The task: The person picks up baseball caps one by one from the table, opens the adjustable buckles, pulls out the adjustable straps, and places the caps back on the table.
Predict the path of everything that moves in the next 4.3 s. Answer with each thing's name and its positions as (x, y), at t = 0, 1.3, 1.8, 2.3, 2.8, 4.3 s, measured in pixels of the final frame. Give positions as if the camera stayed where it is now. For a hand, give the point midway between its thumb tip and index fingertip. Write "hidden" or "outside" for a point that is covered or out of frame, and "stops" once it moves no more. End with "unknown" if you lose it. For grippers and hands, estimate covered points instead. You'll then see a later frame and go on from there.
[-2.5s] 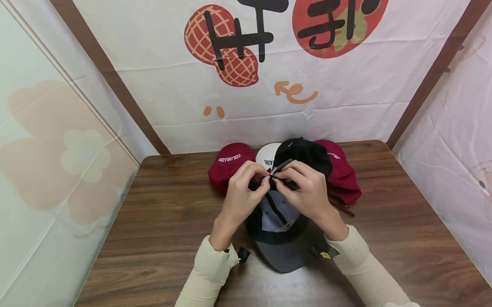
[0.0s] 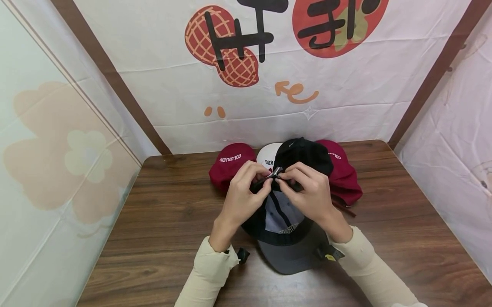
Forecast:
dark blue-gray baseball cap: (282, 223) (283, 226) (287, 224) (288, 223) (287, 225) (269, 214)
left hand: (260, 177) (260, 178) (254, 175) (260, 180) (261, 180) (234, 168)
right hand: (269, 178) (271, 178) (279, 171) (279, 170) (278, 170) (276, 183)

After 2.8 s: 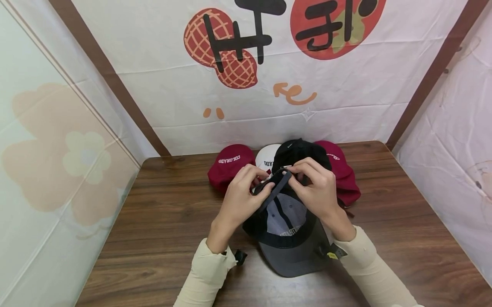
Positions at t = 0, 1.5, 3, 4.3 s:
dark blue-gray baseball cap: (285, 225) (268, 214) (253, 195) (246, 145)
left hand: (260, 181) (233, 169) (211, 162) (215, 148)
right hand: (277, 171) (275, 183) (273, 187) (274, 139)

